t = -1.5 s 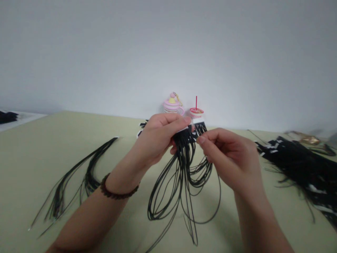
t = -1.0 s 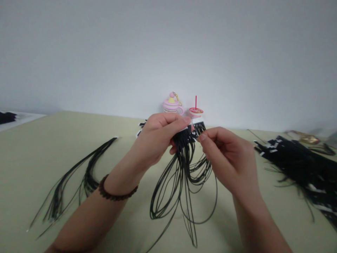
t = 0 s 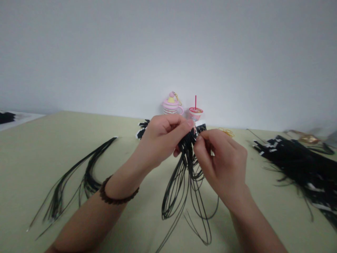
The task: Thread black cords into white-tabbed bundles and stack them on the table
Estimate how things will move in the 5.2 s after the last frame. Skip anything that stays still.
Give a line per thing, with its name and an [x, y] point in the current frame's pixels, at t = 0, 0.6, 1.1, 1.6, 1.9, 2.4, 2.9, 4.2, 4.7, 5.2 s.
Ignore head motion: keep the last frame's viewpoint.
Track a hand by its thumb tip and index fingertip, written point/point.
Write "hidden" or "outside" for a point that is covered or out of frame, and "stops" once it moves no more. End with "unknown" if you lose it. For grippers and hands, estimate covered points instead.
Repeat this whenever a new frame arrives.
looped black cord bundle with white tabs: [187, 158] [188, 156] [170, 146] [174, 142] [175, 142] [184, 145] [187, 142] [172, 139] [179, 143] [180, 142]
left hand: [194, 124]/[191, 137] [194, 123]/[189, 138] [170, 106]/[171, 115] [183, 112]/[178, 126] [186, 113]/[184, 123] [194, 115]/[195, 131] [198, 117]/[197, 132] [168, 106]/[169, 115] [179, 109]/[178, 119] [179, 110]/[179, 118]
right hand: [200, 139]/[199, 146] [201, 139]/[198, 143] [192, 157]/[186, 162] [197, 150]/[196, 143] [204, 164]/[198, 173] [188, 161]/[187, 166] [188, 156]/[190, 160] unknown

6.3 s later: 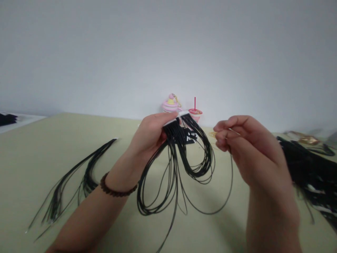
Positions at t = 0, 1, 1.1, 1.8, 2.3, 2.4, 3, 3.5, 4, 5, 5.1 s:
looped black cord bundle with white tabs: [178, 148] [149, 129] [157, 136] [178, 145] [174, 139] [171, 139] [172, 144] [167, 144] [171, 145] [182, 148] [182, 148]
left hand: [180, 113]/[181, 121] [148, 91]/[148, 106] [165, 105]/[165, 115] [188, 117]/[182, 132] [171, 104]/[173, 117] [171, 104]/[173, 117] [176, 107]/[176, 119] [177, 110]/[174, 116] [175, 109]/[174, 122] [190, 117]/[184, 133] [191, 117]/[185, 133]
right hand: [224, 136]/[224, 127] [167, 156]/[156, 162] [167, 152]/[157, 157] [181, 154]/[179, 170] unknown

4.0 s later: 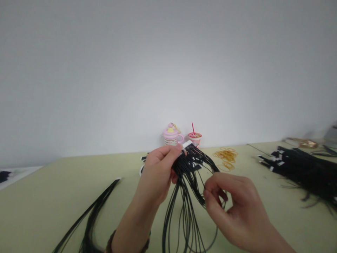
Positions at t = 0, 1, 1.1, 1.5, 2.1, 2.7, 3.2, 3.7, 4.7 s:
looped black cord bundle with white tabs: [187, 179] [197, 181] [198, 180] [199, 180] [201, 177] [186, 172] [194, 175] stops
left hand: [184, 145]/[185, 156] [198, 149]/[195, 164] [198, 149]/[196, 164] [200, 151]/[199, 164] [198, 148]/[198, 158] [188, 147]/[190, 153] [196, 152]/[197, 165] [195, 150]/[196, 163] [196, 152]/[197, 166]
right hand: [208, 193]/[211, 206] [207, 169]/[206, 175] [207, 169]/[205, 175] [207, 167]/[206, 175] [214, 163]/[211, 163] [202, 193]/[198, 188] [201, 188]/[201, 197] [200, 190]/[199, 194] [203, 190]/[204, 201]

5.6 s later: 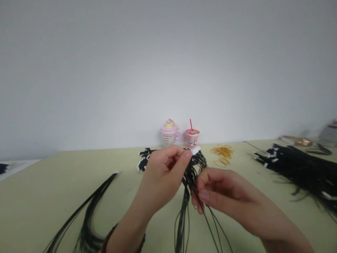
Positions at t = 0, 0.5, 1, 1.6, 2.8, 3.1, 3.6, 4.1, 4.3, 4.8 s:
looped black cord bundle with white tabs: [191, 179] [184, 175] [185, 178] [186, 178] [185, 178] [185, 178] [185, 179] [187, 182] [188, 182] [189, 183]
left hand: [191, 153]/[190, 167] [179, 144]/[179, 154] [180, 143]/[181, 153] [184, 146]/[182, 159] [184, 148]/[182, 162] [184, 148]/[183, 161] [185, 149]/[183, 162] [189, 151]/[187, 164] [193, 154]/[189, 168] [193, 156]/[191, 170]

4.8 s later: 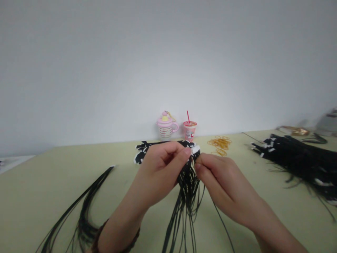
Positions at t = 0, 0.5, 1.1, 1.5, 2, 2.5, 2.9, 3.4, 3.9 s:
looped black cord bundle with white tabs: [187, 181] [186, 182] [186, 183] [186, 181] [183, 174] [176, 170] [174, 174] [181, 175] [181, 176]
left hand: [192, 149]/[189, 167] [191, 150]/[188, 167] [192, 152]/[187, 169] [192, 150]/[187, 167] [178, 139]/[178, 149] [174, 135]/[173, 147] [172, 134]/[173, 145] [179, 137]/[180, 150] [180, 137]/[181, 150]
right hand: [196, 167]/[203, 181] [195, 166]/[205, 179] [193, 167]/[203, 179] [195, 164]/[201, 176] [201, 193]/[196, 194] [192, 189]/[198, 184] [198, 209]/[184, 219] [188, 204]/[202, 216] [195, 227]/[205, 229]

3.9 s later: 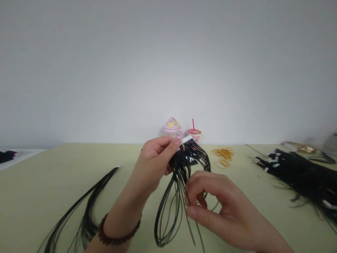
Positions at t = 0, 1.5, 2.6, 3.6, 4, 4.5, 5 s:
looped black cord bundle with white tabs: [181, 172] [184, 173] [184, 178] [179, 164] [173, 156] [168, 157] [177, 167]
left hand: [183, 142]/[182, 152] [181, 140]/[181, 150] [187, 146]/[184, 159] [178, 139]/[176, 147] [166, 133]/[165, 140] [159, 130]/[158, 136] [173, 137]/[172, 144]

